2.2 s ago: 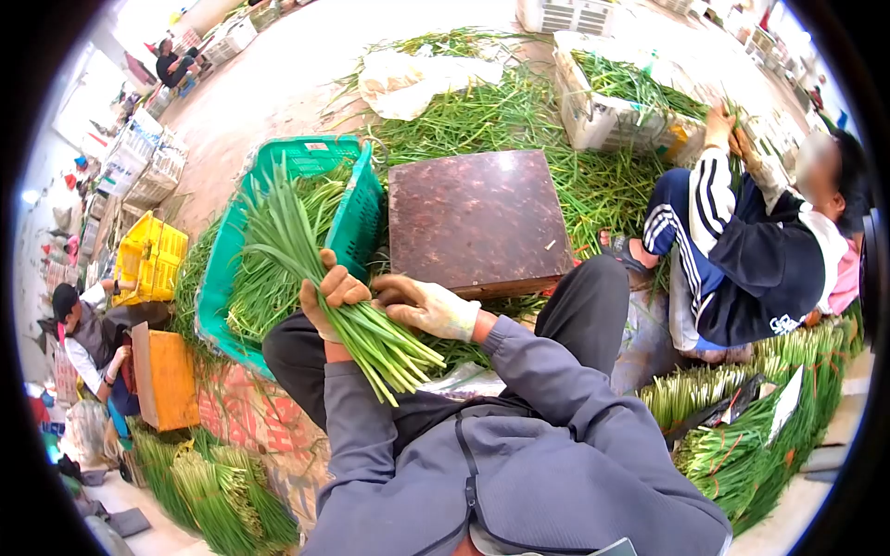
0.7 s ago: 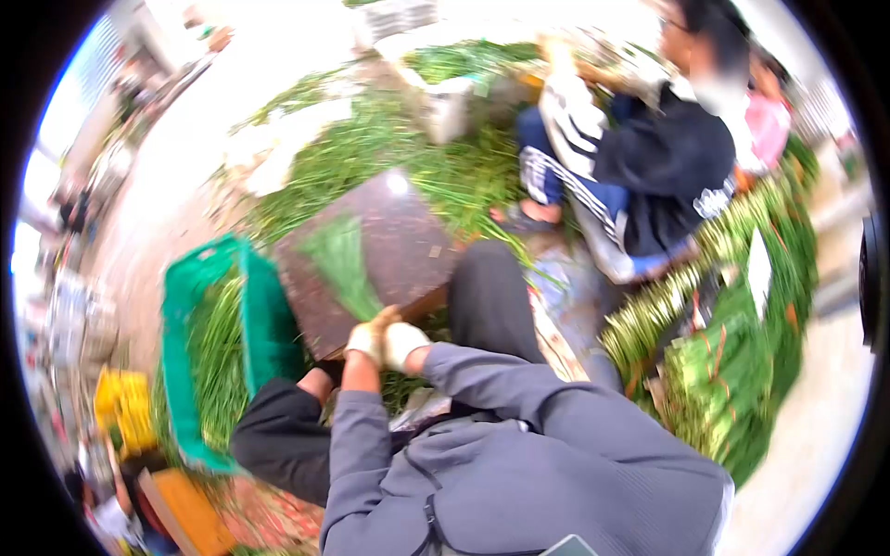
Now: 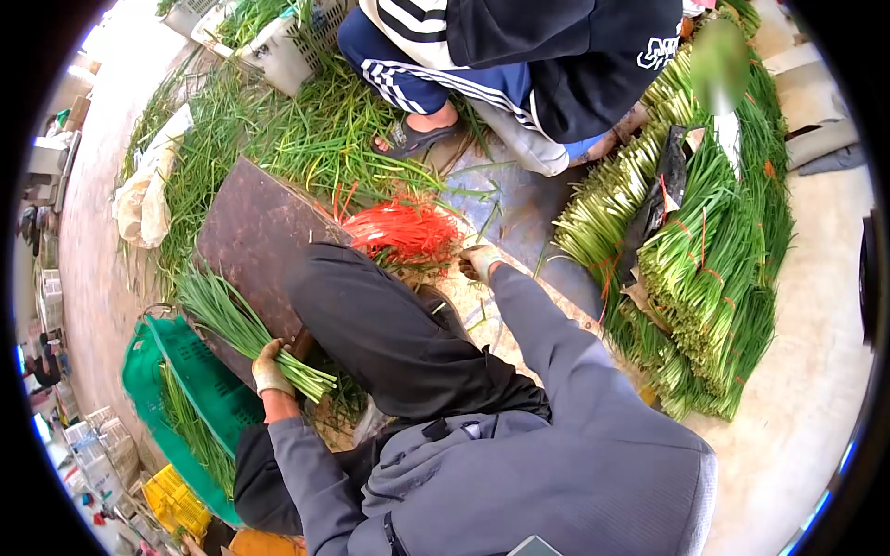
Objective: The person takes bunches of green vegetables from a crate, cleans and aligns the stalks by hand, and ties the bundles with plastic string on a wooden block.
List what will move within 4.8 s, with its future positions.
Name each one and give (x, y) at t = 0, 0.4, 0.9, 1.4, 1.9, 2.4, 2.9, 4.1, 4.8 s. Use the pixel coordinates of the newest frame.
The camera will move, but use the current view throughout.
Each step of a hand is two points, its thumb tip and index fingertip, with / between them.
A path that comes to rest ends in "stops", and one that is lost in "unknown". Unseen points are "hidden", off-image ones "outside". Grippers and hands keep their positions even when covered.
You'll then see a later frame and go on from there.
bunch of green stalks: (248, 328) (247, 328) (248, 327) (248, 321) (200, 375) (204, 384) (201, 362) (243, 248) (243, 248)
red plastic string: hidden hidden hidden (533, 224) (401, 297) (245, 385) (224, 342) (198, 414) (198, 414)
bunch of green stalks: hidden hidden hidden hidden hidden hidden hidden (179, 409) (181, 455)
left hand: (275, 341)/(277, 340) (275, 338)/(278, 337) (277, 339)/(277, 338) (272, 339)/(270, 338) (230, 407)/(222, 402) (226, 410)/(220, 406) (234, 388)/(226, 383) (199, 405)/(159, 387) (194, 458)/(172, 455)
right hand: (457, 252)/(458, 256) (445, 245)/(432, 258) (447, 235)/(441, 242) (574, 209)/(576, 214) (228, 295)/(230, 284) (274, 334)/(264, 314) (248, 316)/(248, 307) (255, 381)/(234, 363) (169, 403)/(200, 418)

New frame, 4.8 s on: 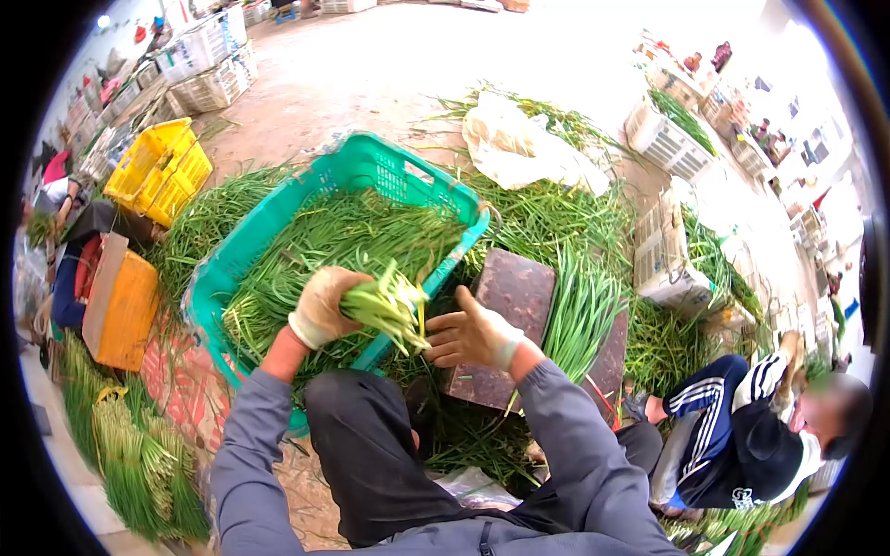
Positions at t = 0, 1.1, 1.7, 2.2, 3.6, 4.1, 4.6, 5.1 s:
bunch of green stalks: (373, 300) (417, 428) (423, 419) (297, 369) (334, 389) (327, 390) (324, 392) (365, 439)
left hand: (370, 322)/(371, 284) (379, 436)/(403, 388) (427, 424)/(406, 383) (230, 342)/(245, 331) (265, 352)/(264, 334) (259, 354)/(255, 341) (254, 360)/(253, 347) (317, 403)/(315, 360)
right hand: (459, 292)/(428, 327) (460, 497)/(448, 444) (463, 453)/(459, 427) (543, 445)/(531, 453) (543, 452)/(535, 440) (449, 485)/(445, 484) (475, 457)/(471, 448) (468, 445)/(475, 408)

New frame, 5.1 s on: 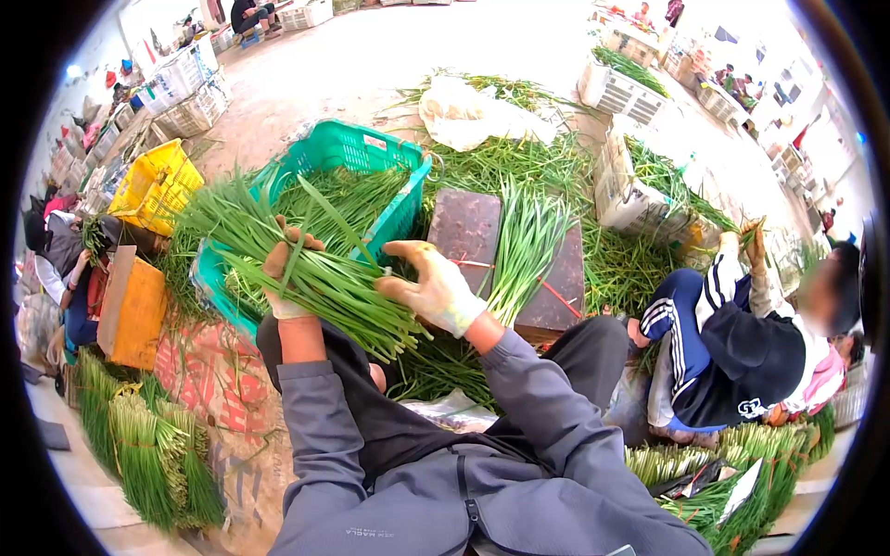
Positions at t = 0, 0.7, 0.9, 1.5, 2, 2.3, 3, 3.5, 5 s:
bunch of green stalks: (313, 274) (298, 274) (289, 274) (303, 264) (298, 259) (298, 257) (308, 273) (312, 251) (302, 258)
left hand: (281, 248)/(282, 221) (264, 242)/(270, 233) (269, 243)/(279, 239) (299, 243)/(307, 232) (307, 242)/(317, 237) (311, 244)/(319, 238) (273, 237)/(283, 234) (332, 242)/(330, 238) (290, 238)/(289, 233)
right hand: (390, 275)/(395, 248) (399, 322)/(396, 312) (364, 320)/(362, 308) (355, 281)/(357, 270) (356, 284)/(357, 267) (365, 281)/(366, 276) (453, 375)/(438, 355) (340, 294)/(358, 276) (336, 304)/(341, 291)

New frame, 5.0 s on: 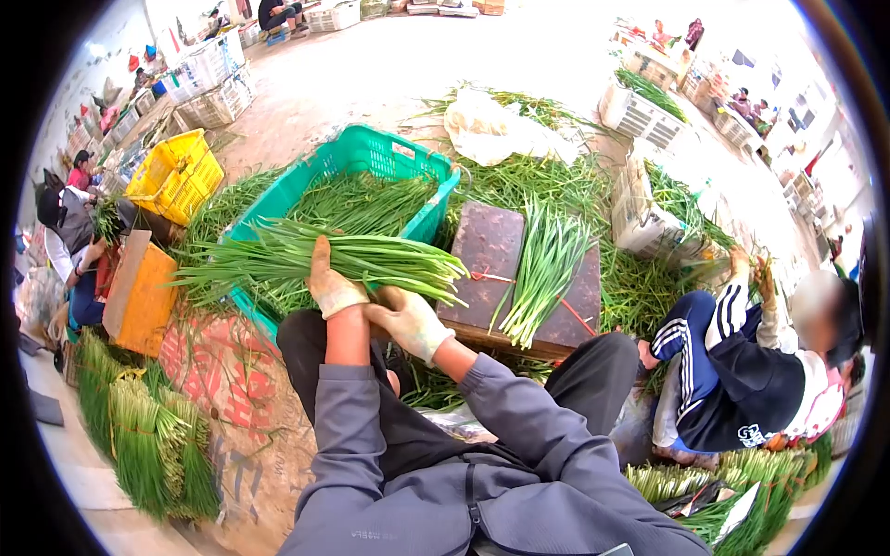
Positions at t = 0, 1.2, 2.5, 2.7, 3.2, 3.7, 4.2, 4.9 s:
bunch of green stalks: (334, 260) (359, 268) (354, 259) (356, 268) (348, 271) stops
left hand: (324, 239)/(322, 233) (310, 238)/(326, 235) (306, 245)/(320, 237) (310, 245)/(325, 240) (309, 243)/(325, 208) (319, 262)/(334, 216) (322, 252)/(333, 215) (321, 250)/(325, 216)
right hand: (368, 308)/(372, 296) (432, 313)/(438, 303) (405, 328)/(410, 316) (382, 301)/(384, 312) (485, 279)/(479, 269) (466, 303)/(461, 294) (410, 313)/(414, 293) (440, 360)/(430, 326)

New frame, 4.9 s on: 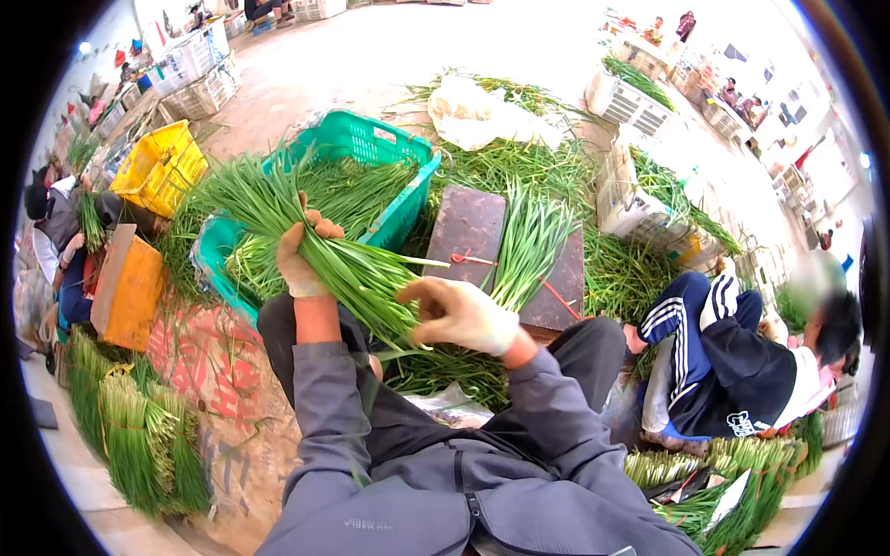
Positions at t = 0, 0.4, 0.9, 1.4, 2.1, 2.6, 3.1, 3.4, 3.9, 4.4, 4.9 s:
bunch of green stalks: (320, 250) (311, 263) (316, 258) (312, 257) (404, 252) (443, 268) (399, 274) (394, 279) (394, 271) (368, 258) (367, 263)
left hand: (296, 229)/(302, 196) (268, 233)/(273, 200) (278, 232)/(283, 200) (265, 227)/(270, 211) (409, 240)/(404, 219) (398, 255)/(442, 260) (380, 244)/(384, 228) (372, 247)/(377, 230) (377, 246)/(387, 222) (368, 246)/(370, 224) (361, 245)/(362, 224)
right hand: (415, 338)/(405, 303) (465, 365)/(465, 358) (416, 328)/(425, 315) (511, 315)/(496, 311) (414, 313)/(405, 281) (455, 300)/(430, 291) (453, 338)/(455, 293) (466, 309)/(464, 276) (452, 314)/(455, 269) (426, 312)/(429, 286) (456, 286)/(456, 278)

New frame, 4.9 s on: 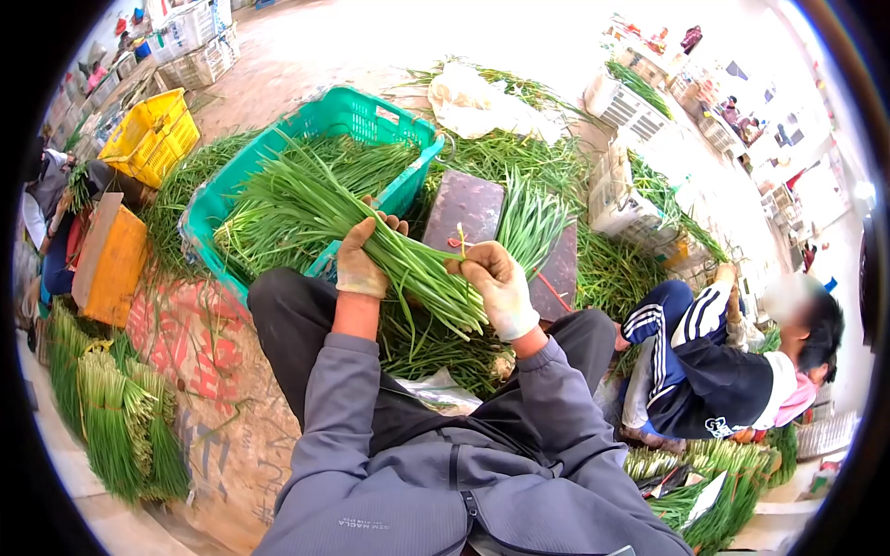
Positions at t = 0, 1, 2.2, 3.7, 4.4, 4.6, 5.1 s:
bunch of green stalks: (373, 239) (364, 248) (354, 246) (368, 254) (573, 232) (551, 248) (554, 249)
left hand: (370, 220)/(370, 199) (319, 213)/(325, 207) (291, 215)/(303, 206) (368, 228)/(372, 226) (567, 210)/(545, 204) (485, 263)/(468, 249) (466, 219)/(461, 211)
right hand: (465, 268)/(466, 260) (475, 296)/(474, 300) (477, 274)/(477, 262) (421, 330)/(458, 260) (534, 282)/(563, 278) (520, 281)/(555, 283) (521, 286)/(556, 286)

